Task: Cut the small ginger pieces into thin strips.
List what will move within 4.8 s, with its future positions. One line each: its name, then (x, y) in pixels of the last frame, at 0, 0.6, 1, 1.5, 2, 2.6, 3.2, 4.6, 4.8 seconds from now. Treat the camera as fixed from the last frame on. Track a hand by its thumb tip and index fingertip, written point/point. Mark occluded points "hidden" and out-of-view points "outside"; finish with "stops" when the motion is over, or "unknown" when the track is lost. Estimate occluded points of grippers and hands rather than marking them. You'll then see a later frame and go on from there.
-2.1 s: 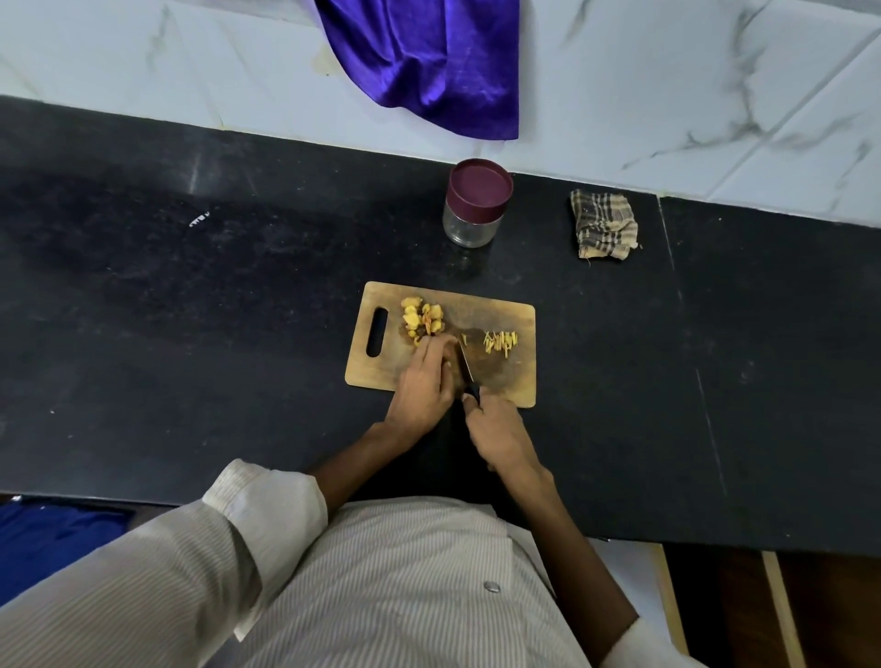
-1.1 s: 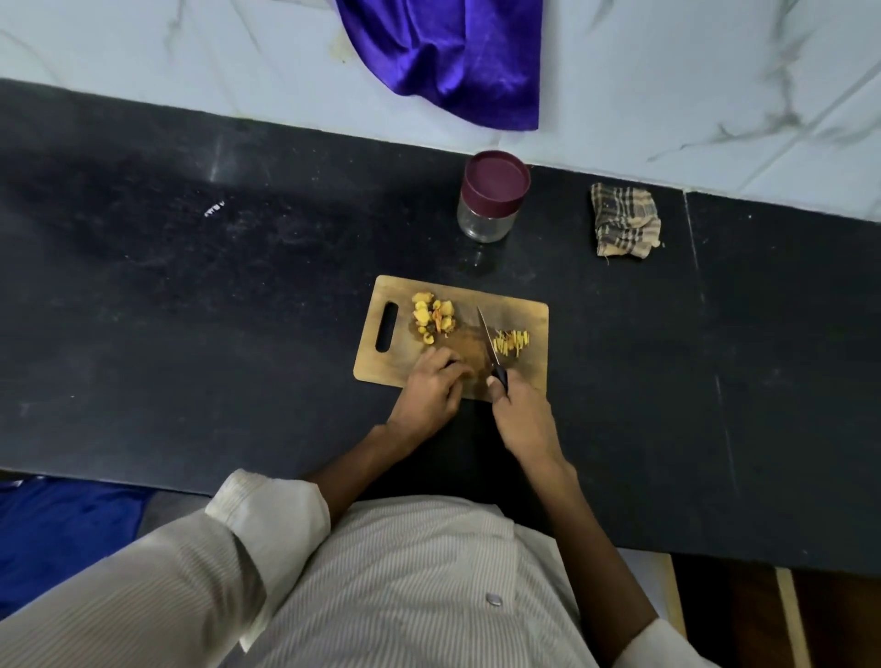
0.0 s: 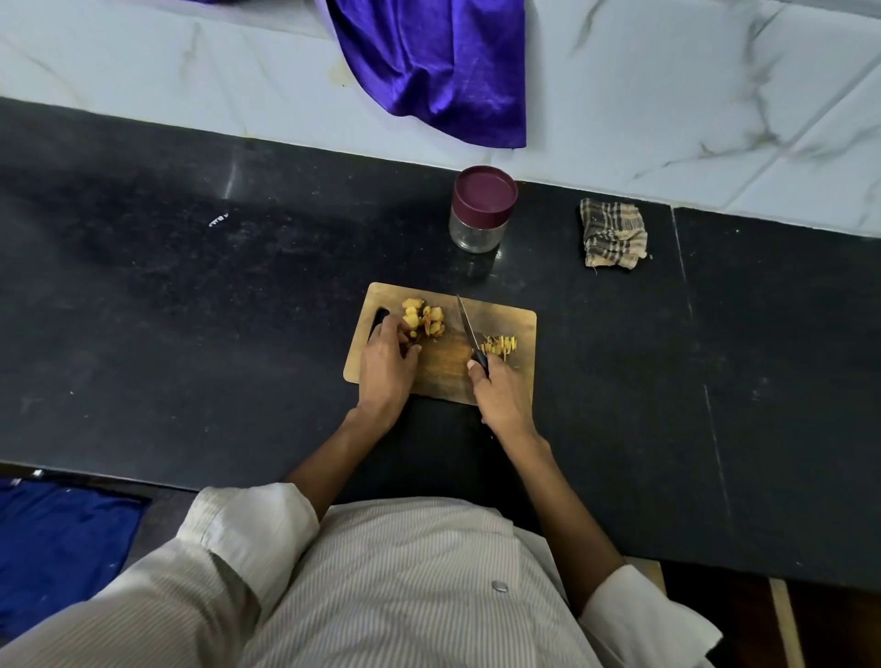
black-handled kitchen knife: (475, 344) (476, 344) (476, 345) (476, 345) (481, 344) (485, 368) (474, 368) (474, 383) (489, 378)
small ginger piece: hidden hidden hidden hidden (430, 339) (456, 343) stops
left hand: (414, 345)/(405, 323) (408, 336)/(407, 322) (398, 331)/(407, 318) (425, 350)/(405, 316) (432, 346)/(434, 340) (447, 342)/(453, 327) stops
right hand: (469, 359)/(471, 367) (469, 360)/(472, 369) (469, 360)/(472, 369) (469, 361)/(472, 369) (475, 361)/(474, 369) (479, 385)/(476, 392) (467, 383)/(472, 395) (472, 395)/(476, 410) (485, 385)/(487, 399)

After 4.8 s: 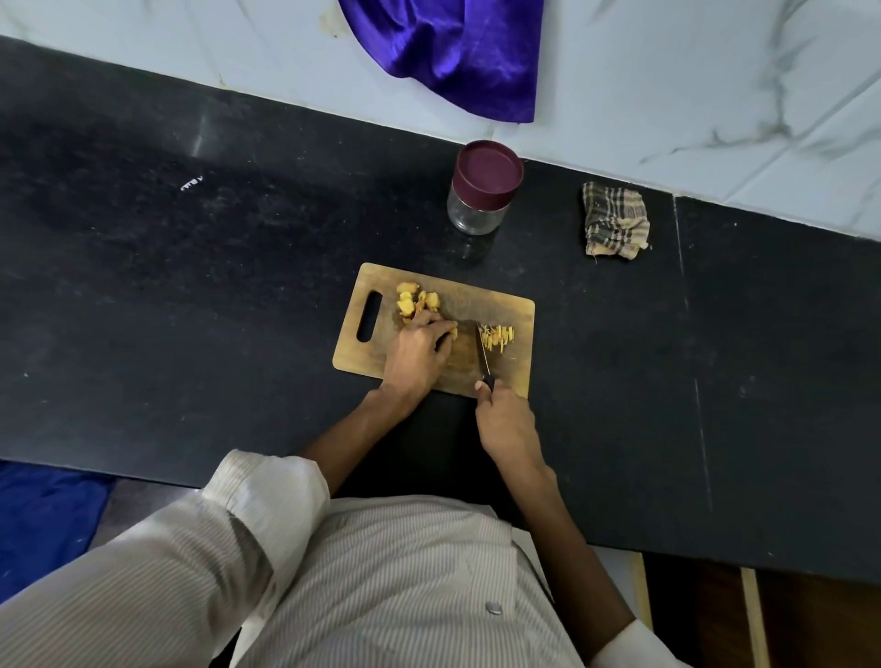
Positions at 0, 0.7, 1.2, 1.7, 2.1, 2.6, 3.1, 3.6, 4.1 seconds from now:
black-handled kitchen knife: (486, 369) (482, 367) (475, 362) (473, 354) (471, 369) (487, 364) (482, 364) (472, 364) (473, 360)
right hand: (482, 377)/(482, 391) (474, 380)/(470, 392) (466, 378)/(466, 388) (470, 368)/(471, 378) (473, 390)/(476, 391) (479, 376)/(479, 388) (473, 377)/(470, 386) (464, 378)/(464, 391) (465, 373)/(466, 387)

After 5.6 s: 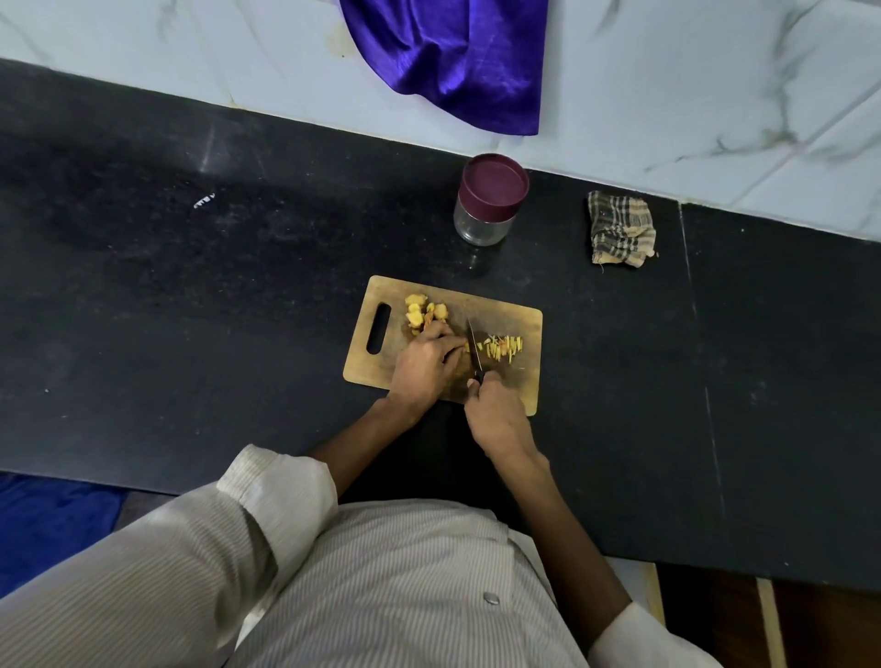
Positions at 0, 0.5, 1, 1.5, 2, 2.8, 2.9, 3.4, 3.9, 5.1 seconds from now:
black-handled kitchen knife: (476, 361) (478, 384) (491, 384) (492, 389) (481, 374) (475, 368) (476, 372) (489, 388) (484, 389) (484, 359)
right hand: (473, 378)/(477, 386) (475, 406)/(480, 416) (484, 400)/(479, 410) (489, 407)/(479, 415) (475, 388)/(475, 401) (476, 387)/(482, 391) (476, 391)/(481, 395) (485, 406)/(487, 415) (477, 403)/(477, 415) (477, 374)/(479, 381)

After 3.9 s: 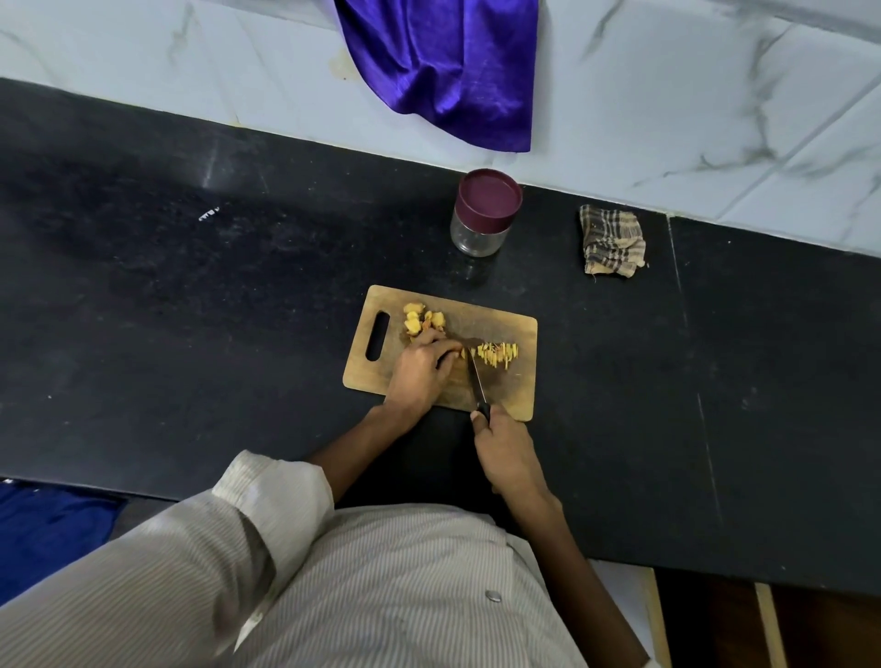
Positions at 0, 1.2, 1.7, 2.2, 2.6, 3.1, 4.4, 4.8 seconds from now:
black-handled kitchen knife: (480, 394) (481, 365) (482, 357) (482, 357) (488, 360) (482, 375) (471, 381) (474, 392)
small ginger piece: hidden hidden hidden (435, 325) (460, 353) stops
left hand: (450, 352)/(456, 342) (448, 369)/(456, 362) (434, 336)/(433, 318) (430, 321)/(434, 311) (450, 352)/(457, 343) stops
right hand: (474, 408)/(474, 420) (474, 379)/(476, 387) (474, 370)/(476, 379) (474, 370)/(475, 379) (478, 371)/(476, 376) (473, 389)/(474, 400) (469, 401)/(475, 408) (471, 413)/(477, 418)

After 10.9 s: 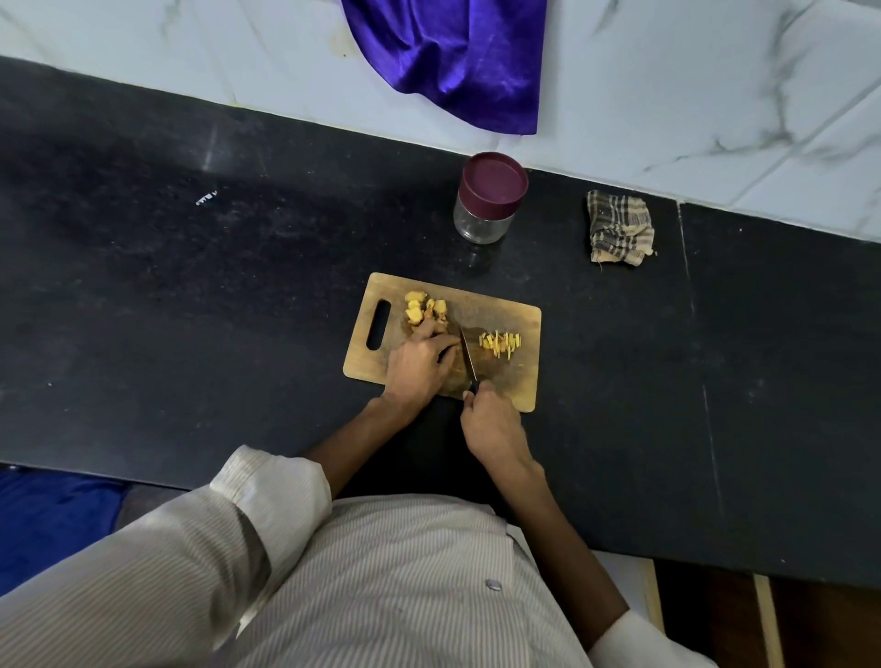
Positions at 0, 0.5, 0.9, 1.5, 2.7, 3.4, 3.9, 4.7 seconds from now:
black-handled kitchen knife: (471, 370) (468, 368) (483, 370) (475, 373) (477, 372) (465, 375) (466, 374) (491, 376)
left hand: (453, 347)/(454, 338) (454, 346)/(455, 337) (454, 344)/(454, 336) (449, 345)/(451, 335) (448, 361)/(455, 345) (437, 357)/(447, 336) (436, 357)/(447, 342) (443, 356)/(465, 330)
right hand: (467, 390)/(474, 397) (467, 390)/(473, 397) (471, 386)/(474, 398) (465, 387)/(466, 400) (472, 392)/(479, 401) (462, 393)/(467, 403) (464, 392)/(468, 402) (487, 393)/(499, 392)

